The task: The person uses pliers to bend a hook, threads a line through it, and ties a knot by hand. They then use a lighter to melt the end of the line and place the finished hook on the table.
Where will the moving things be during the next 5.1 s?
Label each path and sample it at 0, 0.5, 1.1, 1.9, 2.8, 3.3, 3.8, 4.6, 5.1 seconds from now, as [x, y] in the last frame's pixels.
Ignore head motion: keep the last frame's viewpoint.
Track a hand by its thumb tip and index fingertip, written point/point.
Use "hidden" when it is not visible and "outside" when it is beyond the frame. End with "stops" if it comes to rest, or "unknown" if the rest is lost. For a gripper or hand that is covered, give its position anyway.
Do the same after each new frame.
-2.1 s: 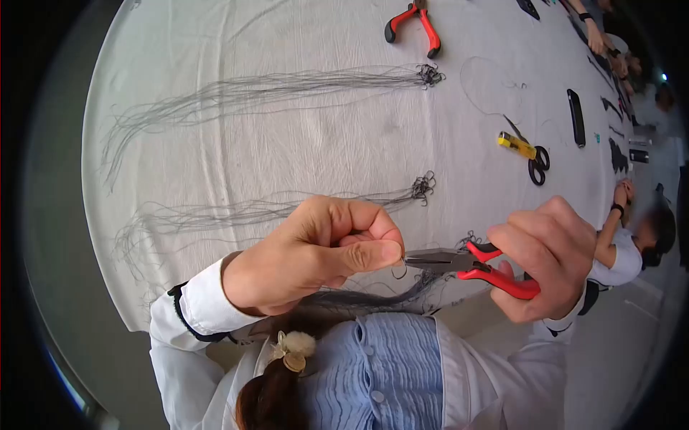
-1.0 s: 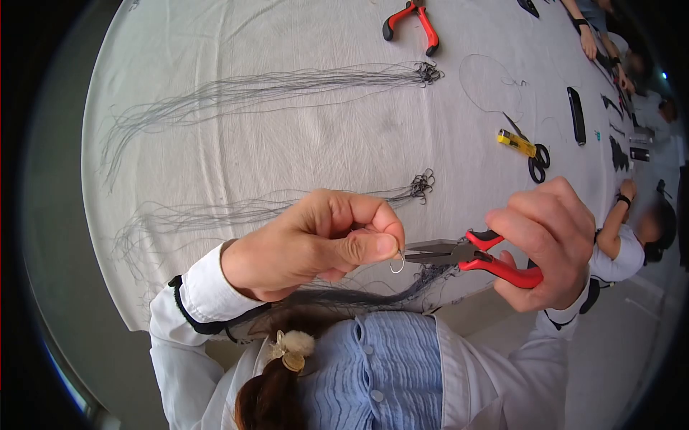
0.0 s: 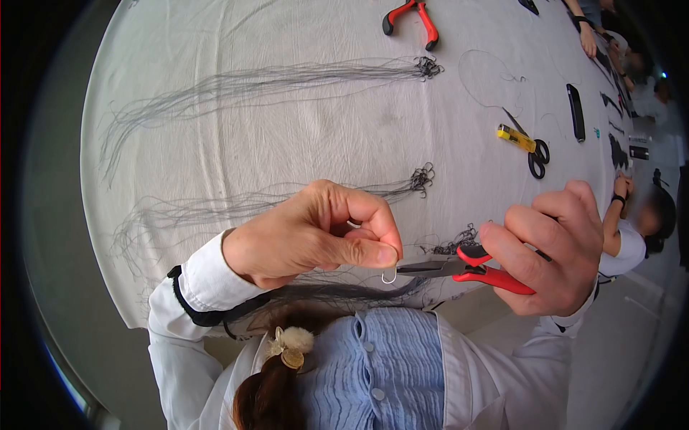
red-handled long-nose pliers: [459, 268] [454, 262] [469, 254] [528, 235] [526, 229] [515, 226] [508, 230] [503, 241] [501, 231]
fishing hook with thin line: [392, 273] [389, 268] [392, 250] [382, 210] [378, 209] [378, 206] [407, 206] [404, 238] [431, 216]
left hand: [395, 260]/[388, 261] [393, 257]/[386, 258] [398, 236]/[382, 245] [366, 214]/[367, 214] [365, 220]/[370, 218] [362, 218]/[375, 213] [402, 241]/[382, 201] [399, 249]/[397, 232] [367, 204]/[363, 276]
right hand: [502, 261]/[496, 238] [501, 259]/[494, 239] [505, 256]/[506, 229] [491, 257]/[506, 230] [488, 245]/[500, 224] [487, 249]/[497, 227] [493, 246]/[509, 227] [496, 274]/[486, 237] [509, 270]/[505, 229]

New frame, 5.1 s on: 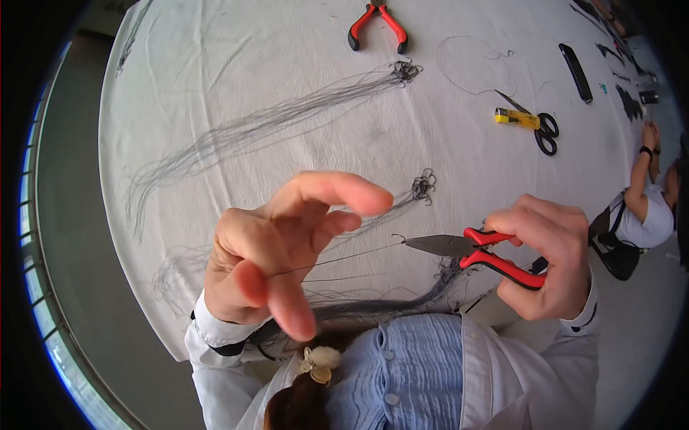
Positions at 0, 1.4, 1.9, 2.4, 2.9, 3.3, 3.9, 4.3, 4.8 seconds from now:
red-handled long-nose pliers: [465, 247] [480, 198] [458, 122] [452, 125] stops
fishing hook with thin line: [399, 239] [314, 231] hidden hidden hidden hidden [374, 236] [374, 237] [368, 236]
left hand: [279, 263]/[326, 306] [233, 158]/[240, 202] [233, 171]/[235, 227] [225, 193]/[234, 255] [207, 215]/[229, 290] [201, 219]/[232, 284] [356, 267]/[344, 240] [355, 265]/[346, 249] [345, 255]/[335, 253]
right hand: [515, 270]/[502, 229] [507, 233]/[495, 193] [476, 157]/[480, 116] [458, 155]/[449, 122] [317, 270]/[311, 286] [345, 269]/[322, 262] [400, 235]/[402, 170] [389, 233]/[394, 197] [405, 237]/[377, 227]

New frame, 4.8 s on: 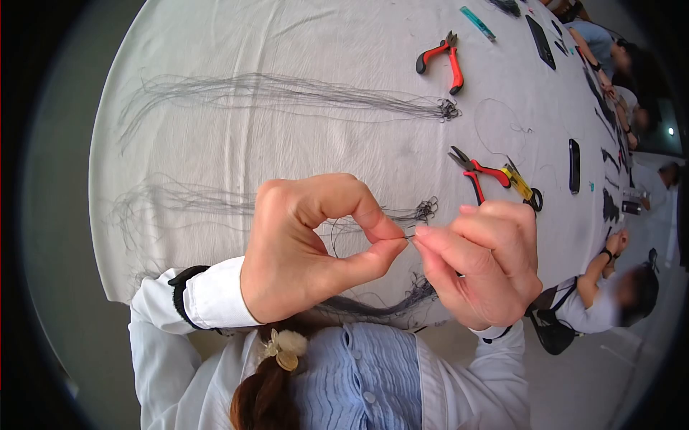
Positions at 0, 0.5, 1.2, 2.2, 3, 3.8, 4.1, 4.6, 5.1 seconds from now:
fishing hook with thin line: [411, 232] [414, 237] [407, 225] [406, 230] [404, 238] [404, 238] [398, 235] [402, 243] [400, 246]
left hand: [385, 243]/[376, 238] [385, 252]/[380, 245] [380, 244]/[370, 244] [374, 247]/[364, 249] [387, 255]/[389, 237] [396, 245]/[394, 228] [387, 231]/[390, 224] [389, 245]/[395, 232] [391, 249]/[396, 239]
right hand: [430, 245]/[432, 226] [423, 246]/[416, 244] [421, 242]/[422, 227] [406, 244]/[412, 238] [411, 244]/[414, 240] [414, 245]/[419, 242] [423, 241]/[427, 226] [410, 249]/[414, 234] [411, 252]/[417, 244]

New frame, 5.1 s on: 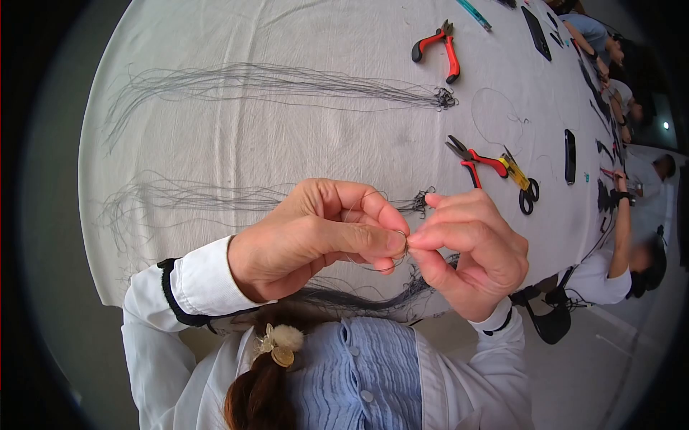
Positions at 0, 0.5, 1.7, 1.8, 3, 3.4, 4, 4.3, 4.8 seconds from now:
red-handled long-nose pliers: [469, 157] [469, 157] [469, 157] [469, 157] [502, 179] [460, 254] [447, 251] stops
fishing hook with thin line: [403, 239] [416, 234] [410, 232] [411, 231] [404, 219] [405, 221] [409, 218] stops
left hand: [394, 242]/[398, 231] [399, 246]/[406, 206] [385, 244]/[378, 233] [384, 243]/[377, 232] [383, 228]/[377, 221] [365, 229]/[366, 235] [361, 226]/[374, 227] [365, 229]/[379, 230] [364, 233]/[376, 234]
right hand: [413, 244]/[420, 236] [424, 232]/[436, 229] [430, 230]/[436, 225] [437, 228]/[441, 223] [502, 217]/[511, 181] [468, 273]/[490, 237] [453, 268]/[478, 234] [456, 269]/[481, 235] [455, 270]/[481, 239]

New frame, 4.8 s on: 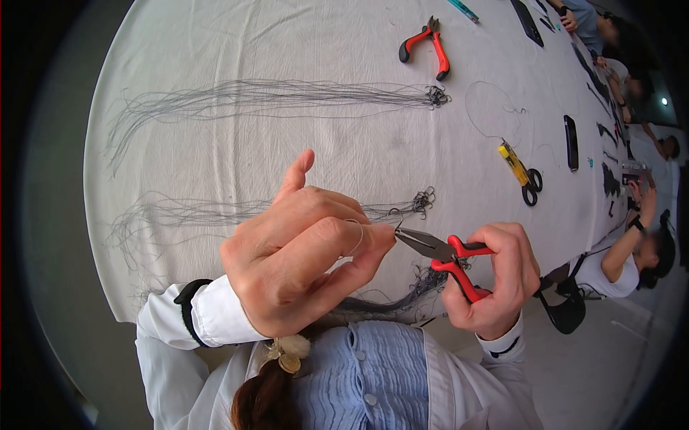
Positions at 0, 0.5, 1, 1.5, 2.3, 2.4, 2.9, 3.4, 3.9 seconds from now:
red-handled long-nose pliers: [445, 253] [448, 256] [460, 248] [449, 264] [444, 272] [472, 241] [484, 205] [472, 157] [471, 156]
fishing hook with thin line: [398, 220] [403, 228] [429, 217] [400, 236] [400, 262] hidden hidden hidden hidden
left hand: [357, 241]/[367, 242] [365, 248]/[373, 242] [233, 126]/[256, 256] [401, 255]/[334, 274] [359, 234]/[294, 255] [356, 207]/[290, 233] [319, 172]/[270, 221] [307, 184]/[258, 225] [330, 200]/[275, 238]
right hand: [455, 270]/[478, 238] [463, 271]/[480, 245] [474, 269]/[492, 246] [476, 277]/[488, 257] [481, 273]/[488, 257] [492, 256]/[501, 239] [498, 239]/[507, 212] [477, 181]/[494, 159] [448, 222]/[455, 205]

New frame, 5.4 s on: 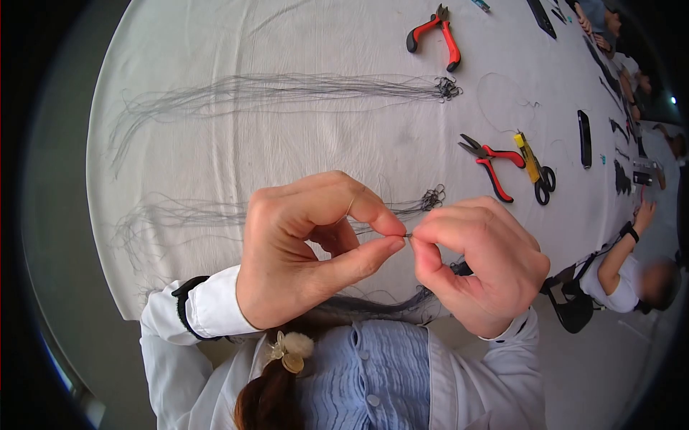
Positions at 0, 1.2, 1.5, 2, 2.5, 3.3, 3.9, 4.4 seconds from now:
fishing hook with thin line: [408, 236] [395, 256] [406, 256] [404, 258] stops
left hand: [386, 243]/[384, 229] [373, 263]/[366, 255] [386, 258]/[377, 254] [389, 287]/[383, 276] [388, 257]/[380, 253] [381, 261]/[375, 257] stops
right hand: [426, 234]/[432, 227] [411, 263]/[415, 262] [419, 252]/[425, 245] [416, 278]/[421, 272] [423, 257]/[423, 252] [406, 262]/[408, 251] [407, 262]/[414, 250] [410, 262]/[414, 251]

